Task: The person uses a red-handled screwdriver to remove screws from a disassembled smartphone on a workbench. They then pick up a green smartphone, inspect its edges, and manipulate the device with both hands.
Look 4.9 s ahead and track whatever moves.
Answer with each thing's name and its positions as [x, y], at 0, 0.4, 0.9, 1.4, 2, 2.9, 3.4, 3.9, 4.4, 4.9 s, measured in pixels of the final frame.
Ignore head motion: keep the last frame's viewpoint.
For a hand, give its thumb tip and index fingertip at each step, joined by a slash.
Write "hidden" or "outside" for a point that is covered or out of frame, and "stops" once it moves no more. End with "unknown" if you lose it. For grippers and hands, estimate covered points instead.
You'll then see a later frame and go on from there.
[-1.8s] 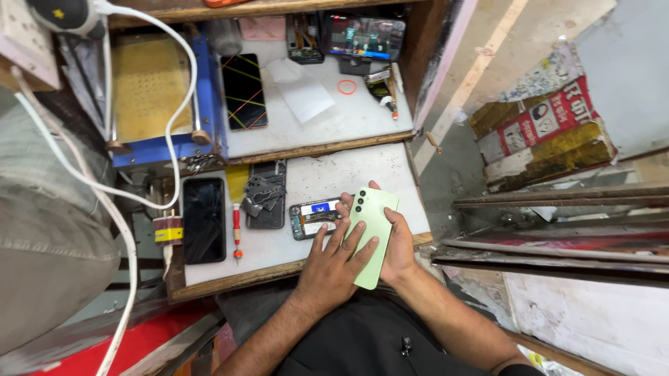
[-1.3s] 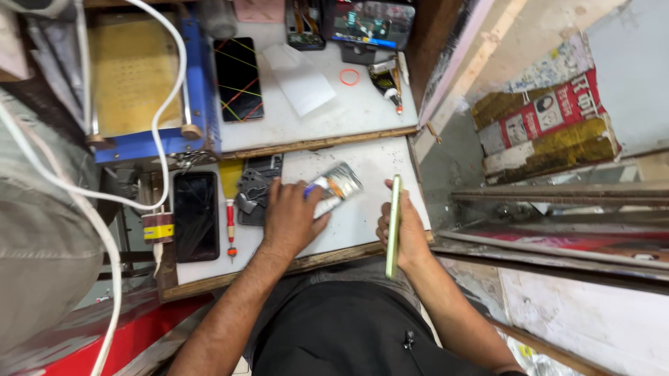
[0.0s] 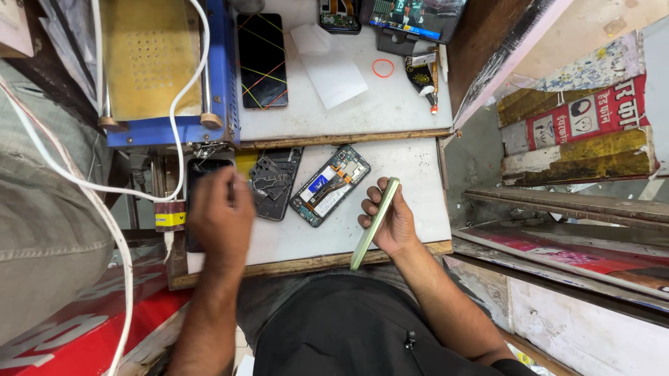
light green smartphone: [374, 222] [367, 225] [364, 213] [364, 210] [360, 214] [360, 227] [390, 220] [399, 157] [410, 167] [367, 206]
metal SIM ejector pin: hidden [198, 156] [365, 191] [368, 189] [364, 189] [195, 150] hidden hidden hidden hidden
left hand: [249, 176]/[241, 169] [211, 159]/[202, 157] [361, 198]/[361, 186] [362, 198]/[363, 186] [357, 197]/[359, 184] [212, 154]/[198, 148] [369, 186]/[370, 187] [392, 120]/[389, 125] [359, 102]/[360, 106] [320, 199]/[327, 194]
right hand: [400, 181]/[382, 184] [393, 184]/[378, 187] [388, 184]/[365, 182] [387, 185]/[365, 178] [383, 188]/[362, 178] [372, 187]/[360, 182] [400, 183]/[392, 175] [405, 105]/[395, 106] [436, 125]/[424, 116] [410, 211]/[404, 196]

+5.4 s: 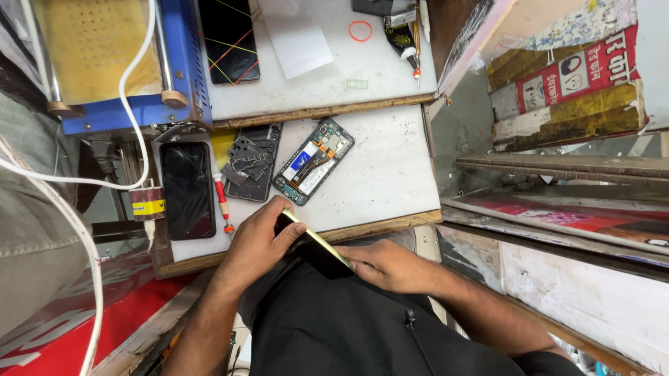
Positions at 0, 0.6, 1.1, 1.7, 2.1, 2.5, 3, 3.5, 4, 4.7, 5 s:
light green smartphone: [316, 245] [321, 247] [326, 248] [327, 250] [325, 235] [317, 254] [357, 233] [360, 243] [354, 251] [299, 239] [318, 248]
left hand: [303, 223]/[289, 209] [313, 216]/[299, 209] [318, 216]/[305, 212] [322, 224]/[308, 216] [299, 206]/[290, 203] [290, 228]/[285, 226] [319, 239]/[324, 239] [334, 246]/[337, 240] [338, 233]/[337, 236] [276, 217]/[279, 206] [299, 220]/[297, 201]
right hand: [359, 268]/[331, 248] [359, 271]/[331, 243] [364, 272]/[333, 246] [359, 269]/[334, 241] [359, 247]/[346, 233] [357, 289]/[339, 259] [392, 209]/[380, 214] [379, 217]/[373, 223] [364, 224]/[362, 232] [355, 247]/[335, 245] [340, 244]/[323, 221]

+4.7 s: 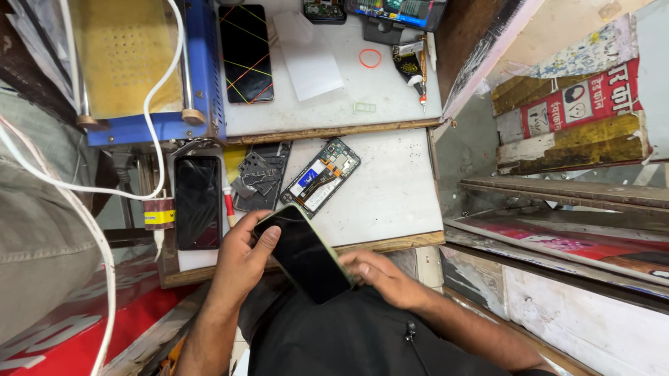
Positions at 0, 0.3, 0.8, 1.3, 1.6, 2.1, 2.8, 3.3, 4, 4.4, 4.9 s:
light green smartphone: [303, 254] [321, 264] [343, 273] [337, 280] [345, 279] [348, 277] [349, 278] [351, 295] [359, 306] [359, 306] [365, 306]
left hand: [281, 231]/[285, 221] [303, 235]/[303, 216] [196, 154]/[181, 145] [311, 258]/[331, 235] [334, 258]/[347, 236] [343, 257]/[350, 235] [341, 251]/[348, 234] [335, 272]/[350, 256] [350, 288]/[360, 265] [348, 283]/[359, 265] [353, 288]/[364, 263]
right hand: [357, 264]/[338, 261] [343, 260]/[327, 237] [353, 261]/[347, 249] [342, 277]/[337, 255] [342, 274]/[337, 252] [355, 259]/[345, 250] [364, 237]/[347, 247] [368, 257]/[357, 267] [380, 272]/[362, 279] [375, 272]/[359, 279] [373, 267]/[362, 278]

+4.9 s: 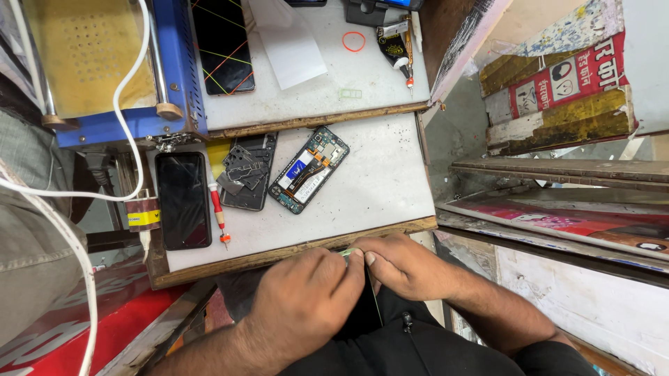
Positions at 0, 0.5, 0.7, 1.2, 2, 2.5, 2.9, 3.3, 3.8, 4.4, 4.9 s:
light green smartphone: [360, 296] [351, 257] [345, 244] [340, 253] [362, 257] [363, 253] [360, 254] [362, 254] [364, 254] [362, 254] [365, 258]
left hand: [346, 279]/[356, 253] [328, 228]/[341, 211] [320, 216]/[327, 203] [319, 226]/[325, 208] [352, 248]/[358, 228] [361, 228]/[366, 210] [341, 232]/[355, 217] [352, 233]/[360, 222] [356, 237]/[365, 225] [351, 235]/[360, 221] [366, 239]/[366, 226]
right hand: [366, 256]/[356, 267] [358, 214]/[350, 222] [342, 214]/[336, 209] [340, 234]/[341, 237] [369, 225]/[355, 234] [381, 217]/[363, 223] [390, 232]/[366, 223] [389, 234]/[363, 223] [386, 230]/[362, 220] [384, 230]/[356, 222] [385, 230]/[360, 227]

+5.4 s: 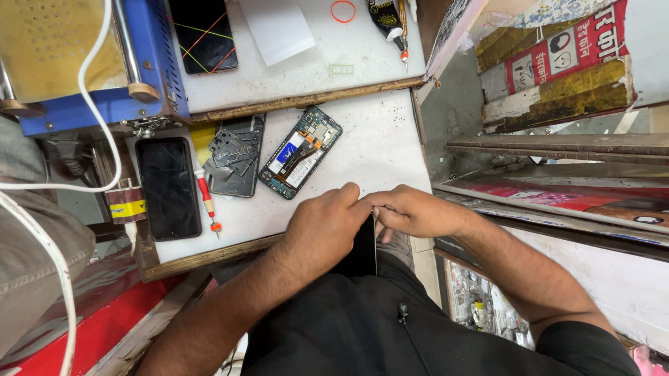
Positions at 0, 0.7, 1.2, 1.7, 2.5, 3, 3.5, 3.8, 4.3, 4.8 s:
light green smartphone: [360, 244] [358, 243] [360, 244] [355, 248] [342, 239] [331, 229] [343, 256] [339, 251] [350, 239] [342, 253]
left hand: [356, 222]/[366, 206] [351, 221]/[356, 213] [354, 225]/[357, 211] [350, 223]/[348, 214] [323, 215]/[330, 201] [309, 228]/[313, 225] [329, 266]/[326, 260] [329, 262]/[326, 255] [338, 249]/[337, 240] [326, 243]/[323, 229]
right hand: [378, 212]/[363, 217] [380, 220]/[353, 211] [371, 213]/[345, 208] [368, 214]/[346, 194] [352, 221]/[341, 215] [355, 228]/[343, 215] [379, 256]/[344, 234] [373, 259]/[342, 232] [373, 217]/[351, 218] [360, 233]/[339, 225]

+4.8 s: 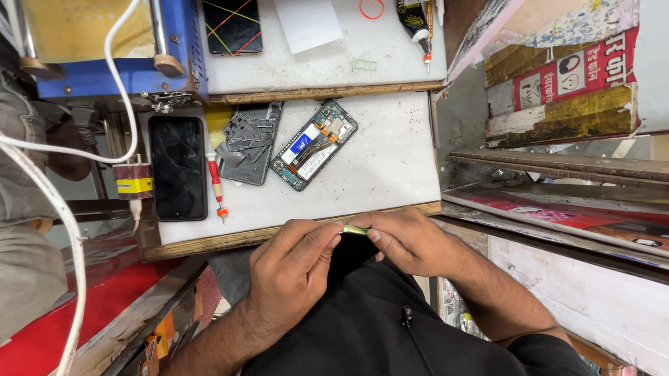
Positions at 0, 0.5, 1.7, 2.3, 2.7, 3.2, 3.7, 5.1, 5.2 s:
light green smartphone: [351, 249] [348, 249] [346, 247] [352, 249] [359, 261] [364, 258] [357, 255] [375, 249] [376, 249]
left hand: [336, 237]/[336, 222] [329, 230]/[329, 216] [322, 221]/[330, 205] [326, 230]/[333, 212] [332, 248]/[337, 234] [337, 244]/[346, 226] [330, 246]/[326, 225] [350, 229]/[348, 216] [348, 235]/[348, 221]
right hand: [369, 231]/[348, 221] [367, 224]/[343, 216] [360, 211]/[340, 207] [358, 217]/[337, 215] [356, 234]/[350, 233] [368, 228]/[360, 231] [373, 226]/[355, 227] [370, 218]/[351, 222] [370, 219]/[353, 224]

